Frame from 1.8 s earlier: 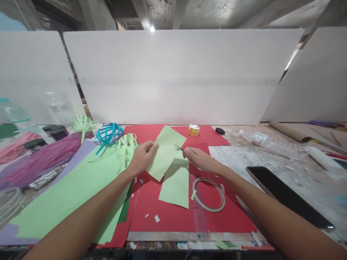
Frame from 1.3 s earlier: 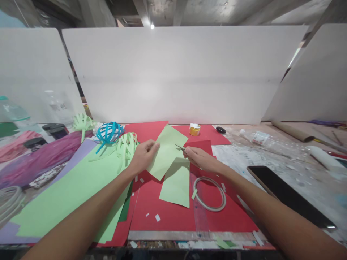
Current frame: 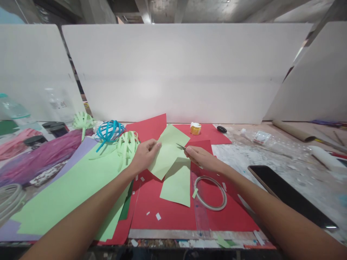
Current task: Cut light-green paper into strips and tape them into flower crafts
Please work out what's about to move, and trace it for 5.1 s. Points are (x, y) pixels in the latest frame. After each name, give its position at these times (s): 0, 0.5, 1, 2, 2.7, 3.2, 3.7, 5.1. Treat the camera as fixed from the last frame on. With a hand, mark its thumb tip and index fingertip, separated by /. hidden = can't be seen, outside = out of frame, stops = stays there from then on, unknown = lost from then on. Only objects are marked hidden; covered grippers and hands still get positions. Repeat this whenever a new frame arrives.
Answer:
right hand: (187, 147)/(190, 159) (186, 147)/(192, 159) (187, 147)/(192, 158) (187, 147)/(192, 158) (186, 147)/(190, 159) (187, 146)/(192, 158) (186, 146)/(197, 158) (186, 146)/(198, 156)

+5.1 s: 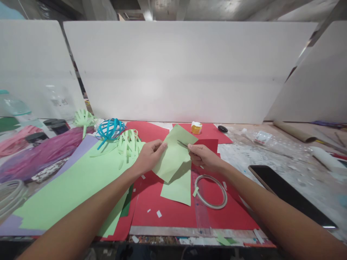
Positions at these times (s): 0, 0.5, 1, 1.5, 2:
light-green paper sheet: (175, 153) (174, 153) (174, 154) (174, 159) (175, 165)
left hand: (167, 143)/(162, 153) (167, 143)/(165, 152) (167, 143)/(164, 153) (170, 146)/(166, 155) (173, 151)/(167, 160)
right hand: (188, 145)/(199, 155) (187, 144)/(199, 155) (188, 145)/(199, 156) (187, 146)/(197, 156) (186, 147)/(193, 160)

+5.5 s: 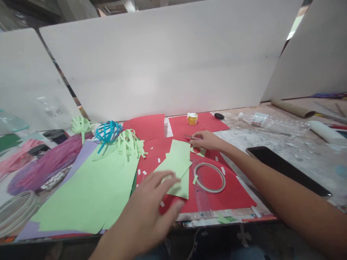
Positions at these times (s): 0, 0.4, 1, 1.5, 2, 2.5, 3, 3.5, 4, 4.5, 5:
small metal scissors: (192, 138) (188, 138) (181, 148) (188, 138) (188, 147) (183, 131) (182, 141) (181, 144) (178, 147) stops
light-green paper sheet: (175, 163) (175, 165) (169, 176) (166, 171) stops
small light-green paper strip: (181, 146) (181, 146) (176, 145) (173, 144) (169, 139) (170, 136) (162, 136) (168, 140) (170, 141) (170, 141) (169, 145)
thin white tape roll: (209, 178) (209, 178) (209, 178) (209, 178) (193, 164) (189, 164) (190, 165) stops
left hand: (179, 196)/(179, 174) (177, 181)/(172, 172) (179, 170)/(170, 151) (170, 145)/(169, 149) (166, 141)/(164, 148) (170, 141)/(170, 147) (165, 140)/(167, 148) (172, 145)/(174, 150) (171, 147)/(171, 155) (172, 147)/(171, 155) (174, 150)/(173, 158)
right hand: (191, 143)/(193, 144) (186, 145)/(189, 140) (183, 152)/(186, 153) (189, 152)/(188, 149) (188, 155)/(193, 154) (176, 137)/(184, 142) (185, 139)/(185, 152) (183, 145)/(186, 158) (181, 147)/(187, 160) stops

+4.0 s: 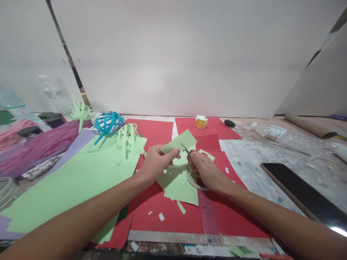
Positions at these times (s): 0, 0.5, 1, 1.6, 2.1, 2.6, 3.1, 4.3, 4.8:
small light-green paper strip: (179, 143) (179, 143) (178, 148) (177, 148) (176, 153) (175, 153) (169, 153) (175, 150) (176, 144)
left hand: (180, 149)/(178, 159) (181, 150)/(178, 159) (183, 154)/(180, 163) (183, 154)/(179, 164) (185, 158)/(181, 167) (183, 157)/(180, 166) (176, 156)/(178, 144) (181, 154)/(176, 150) (176, 147)/(172, 147)

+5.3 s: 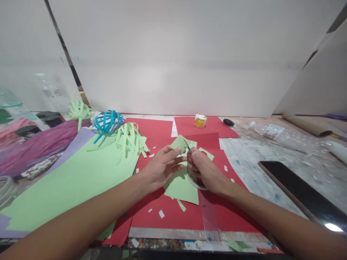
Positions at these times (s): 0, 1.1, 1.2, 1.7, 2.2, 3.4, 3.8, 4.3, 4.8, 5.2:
left hand: (183, 149)/(177, 151) (188, 154)/(182, 155) (187, 153)/(183, 155) (185, 154)/(180, 160) (184, 150)/(183, 157) (181, 145)/(179, 152) (180, 145)/(179, 151) (179, 143)/(176, 151) stops

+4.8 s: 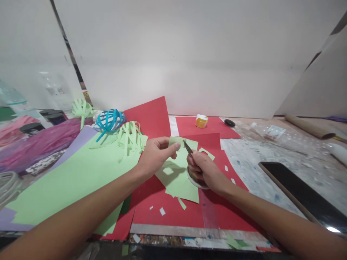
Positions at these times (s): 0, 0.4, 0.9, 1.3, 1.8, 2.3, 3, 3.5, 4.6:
left hand: (181, 144)/(177, 152) (180, 144)/(177, 152) (182, 144)/(180, 150) (181, 144)/(179, 151) (182, 146)/(179, 153) (182, 145)/(178, 154) (184, 148)/(181, 155) stops

